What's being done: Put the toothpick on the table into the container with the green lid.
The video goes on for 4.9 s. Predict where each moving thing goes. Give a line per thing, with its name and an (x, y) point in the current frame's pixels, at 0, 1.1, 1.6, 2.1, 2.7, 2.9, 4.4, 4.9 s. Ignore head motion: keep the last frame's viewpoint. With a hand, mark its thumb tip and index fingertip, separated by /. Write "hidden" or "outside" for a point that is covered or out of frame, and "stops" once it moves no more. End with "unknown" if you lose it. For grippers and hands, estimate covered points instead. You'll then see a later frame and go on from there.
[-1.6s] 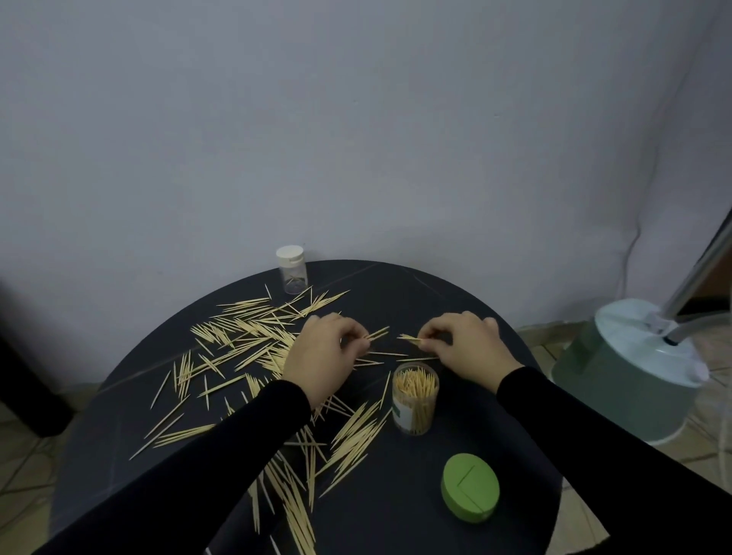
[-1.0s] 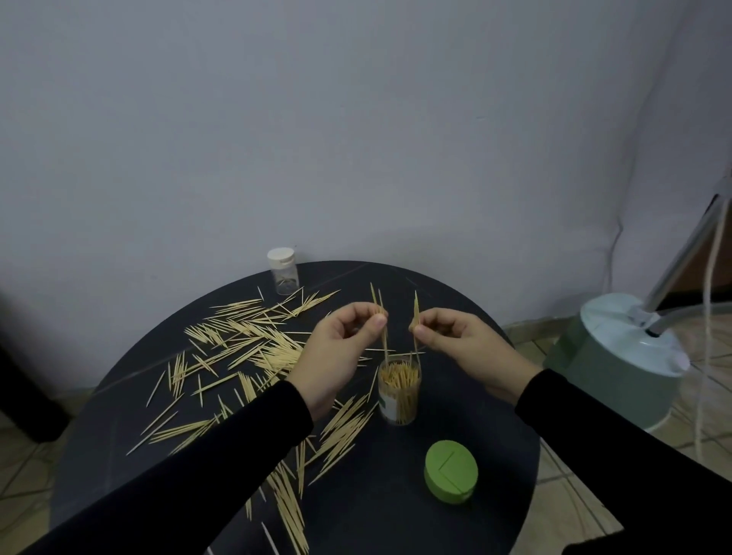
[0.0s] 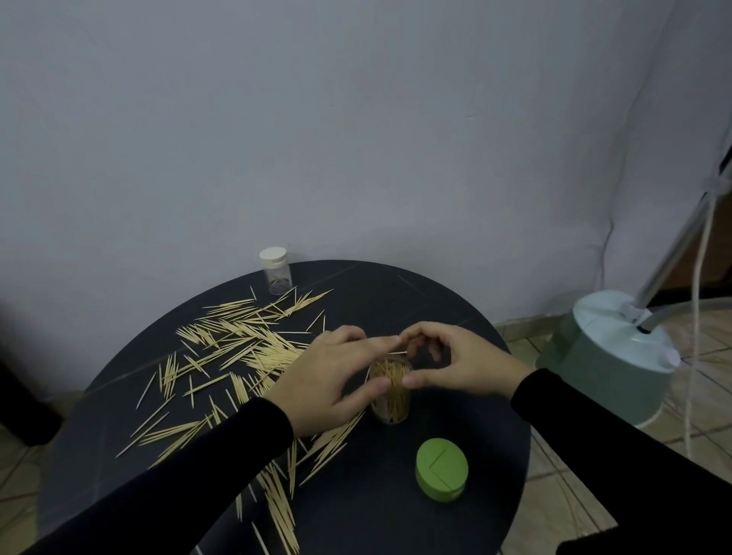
small bunch of toothpicks: (332, 437) (332, 437) (328, 402) (323, 385) (325, 377) (326, 372) (343, 311) (386, 360)
small bunch of toothpicks: hidden hidden hidden (358, 366) (358, 363) (358, 363) (392, 304) (410, 313)
left hand: (388, 377)/(401, 336) (367, 406)/(355, 370) (333, 396)/(333, 387) (332, 383)/(328, 364) (328, 376)/(326, 372) (334, 366)/(327, 367) (348, 313)/(352, 319) (390, 362)/(391, 358)
right hand: (396, 382)/(391, 344) (399, 362)/(390, 344) (382, 357)/(368, 358) (364, 378)/(348, 355) (358, 363)/(353, 354) (357, 358)/(356, 354) (389, 303)/(378, 307) (403, 319)/(388, 314)

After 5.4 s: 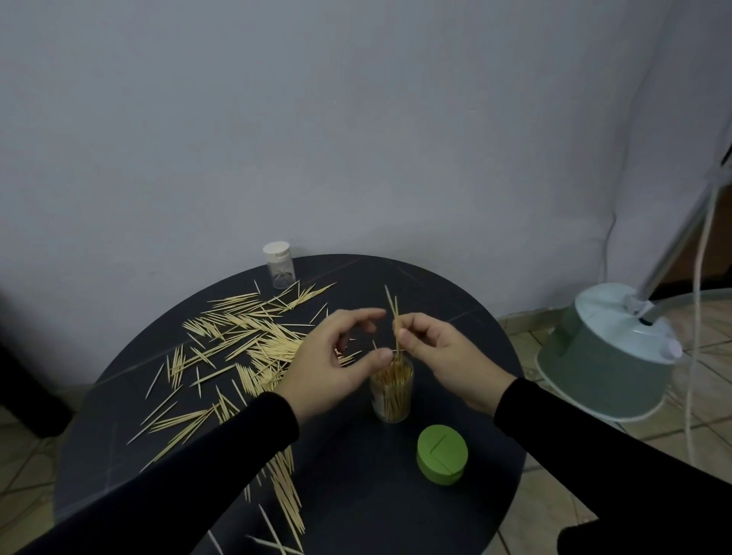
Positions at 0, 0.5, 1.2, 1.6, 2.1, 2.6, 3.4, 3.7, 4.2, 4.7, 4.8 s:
small bunch of toothpicks: hidden hidden hidden (324, 363) (311, 365) (313, 360) (319, 351) (332, 334) (357, 332) (373, 354) (372, 357)
small bunch of toothpicks: hidden hidden hidden hidden (332, 350) (339, 350) (366, 333) (380, 329) (386, 328) (391, 338) (386, 348)
left hand: (390, 351)/(386, 307) (386, 344)/(388, 329) (366, 345)/(380, 338) (321, 366)/(315, 348) (316, 360)/(311, 353) (312, 352)/(306, 354) (322, 344)/(317, 345) (335, 336)/(331, 339) (369, 334)/(370, 333) (385, 361)/(386, 355) (386, 364)/(385, 354)
right hand: (393, 333)/(384, 334) (395, 382)/(386, 342) (400, 400)/(378, 356) (385, 345)/(382, 340) (331, 362)/(326, 330) (339, 348)/(326, 337) (368, 334)/(363, 325) (379, 331)/(375, 320) (383, 329)/(376, 319) (384, 341)/(379, 335) (380, 354)/(374, 350)

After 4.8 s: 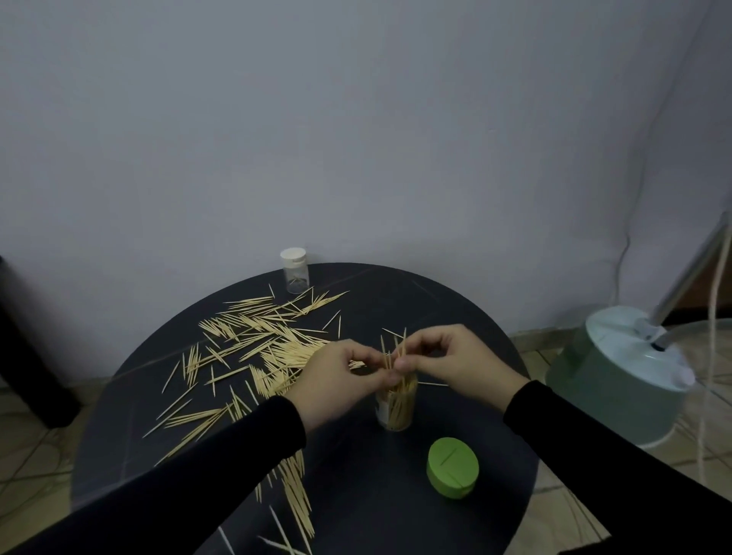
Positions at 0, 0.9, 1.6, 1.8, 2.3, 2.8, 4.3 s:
small bunch of toothpicks: hidden hidden hidden (348, 363) (336, 355) (335, 356) (337, 343)
small bunch of toothpicks: hidden hidden hidden hidden (373, 353) (364, 352) (389, 328)
left hand: (400, 374)/(400, 364) (407, 398)/(418, 370) (378, 347)/(387, 331) (356, 365)/(356, 345) (339, 355)/(334, 340) (340, 350)/(332, 348) (351, 341)/(338, 343)
right hand: (395, 364)/(390, 359) (400, 409)/(382, 370) (410, 399)/(394, 363) (410, 390)/(410, 379) (378, 353)/(382, 318) (363, 343)/(359, 341) (396, 323)/(392, 322)

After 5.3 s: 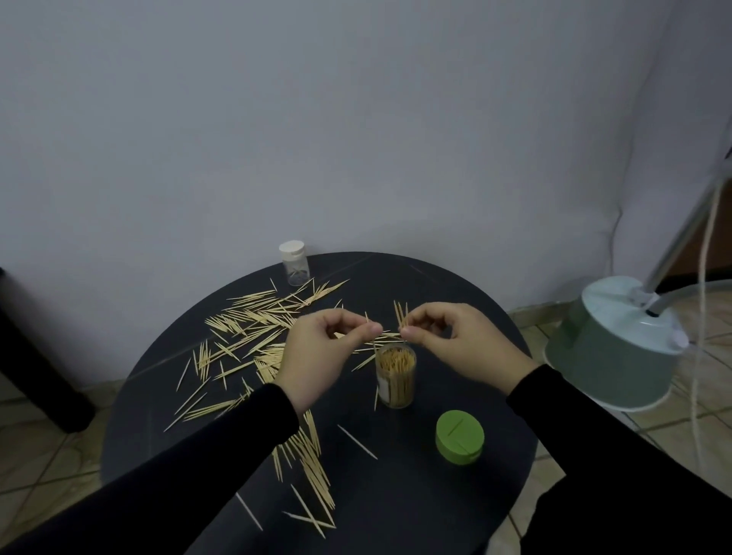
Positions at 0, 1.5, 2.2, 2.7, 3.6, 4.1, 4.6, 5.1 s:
clear toothpick container: (396, 377) (391, 380) (392, 380) (382, 384) (377, 386) (382, 383) (386, 381) (377, 380)
small bunch of toothpicks: (317, 477) (317, 477) (317, 477) (317, 477) (340, 459) (355, 407) (342, 333) (369, 341)
left hand: (380, 325)/(376, 325) (395, 367)/(397, 349) (396, 396)/(401, 348) (300, 517)/(341, 422) (339, 462)/(352, 442) (359, 398)/(361, 388) (344, 335)/(348, 335) (372, 336)/(373, 319)
right hand: (399, 331)/(397, 331) (390, 388)/(387, 353) (391, 386)/(388, 349) (374, 410)/(372, 361) (368, 407)/(367, 362) (381, 403)/(369, 358) (388, 401)/(369, 358) (380, 395)/(363, 358)

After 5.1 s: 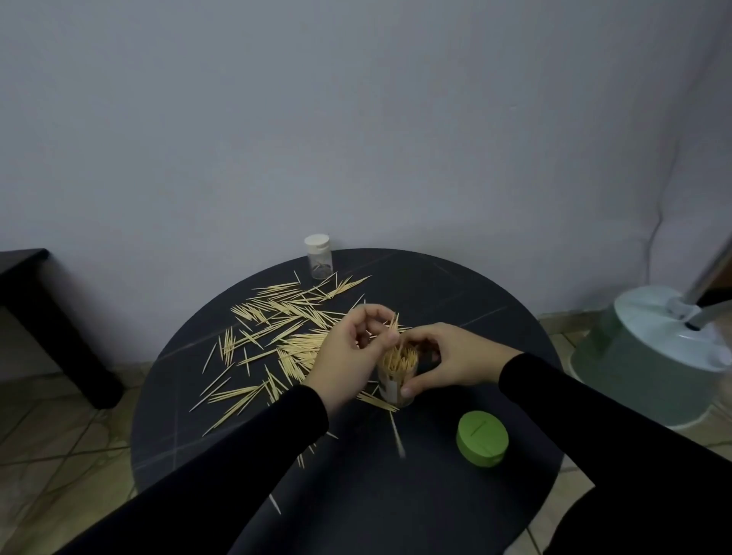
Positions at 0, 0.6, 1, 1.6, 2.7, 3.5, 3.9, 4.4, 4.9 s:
small bunch of toothpicks: hidden (381, 404) (381, 404) (390, 417) (366, 363) (368, 309) (398, 343) (400, 339) hidden
small bunch of toothpicks: hidden hidden hidden (393, 333) (389, 335) (419, 293) (413, 327) (413, 350) hidden
left hand: (395, 331)/(397, 313) (391, 353)/(399, 354) (382, 371)/(404, 345) (392, 419)/(392, 416) (367, 356)/(376, 349) (371, 308)/(376, 306) (402, 343)/(403, 338) (402, 333)/(408, 315) (420, 356)/(419, 308)
right hand: (401, 391)/(385, 352) (399, 391)/(383, 352) (404, 389)/(388, 349) (408, 347)/(398, 333) (392, 328)/(390, 324) (418, 293)/(410, 289) (410, 333)/(407, 329) (404, 349)/(408, 346) (412, 375)/(402, 342)

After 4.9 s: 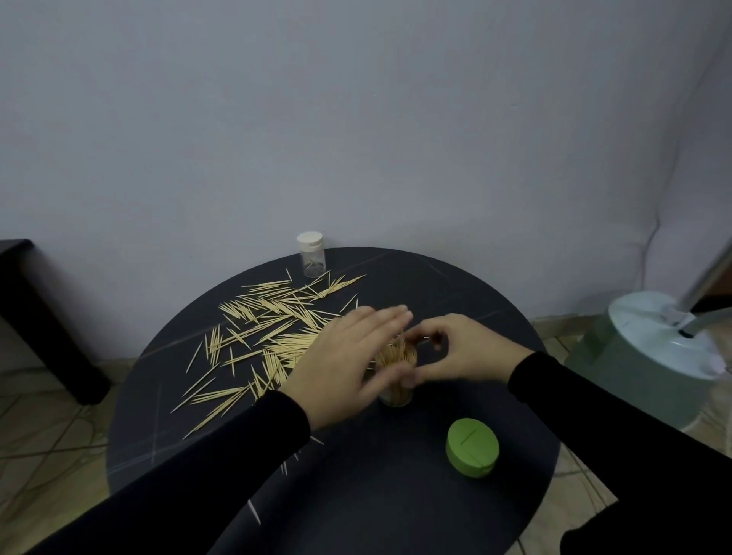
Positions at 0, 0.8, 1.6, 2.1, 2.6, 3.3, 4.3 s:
small bunch of toothpicks: hidden hidden hidden (252, 489) (286, 395) (324, 351) (332, 325)
small bunch of toothpicks: hidden hidden (287, 435) (283, 433) (306, 358) (345, 338) (373, 323)
left hand: (410, 361)/(411, 311) (415, 381)/(415, 355) (321, 379)/(336, 372) (251, 492)/(262, 477) (280, 393)/(281, 389) (320, 346)/(317, 343) (331, 323)/(328, 325)
right hand: (402, 379)/(393, 346) (403, 375)/(394, 348) (349, 356)/(346, 325) (267, 434)/(293, 403) (324, 342)/(324, 339) (349, 347)/(352, 327) (367, 319)/(370, 316)

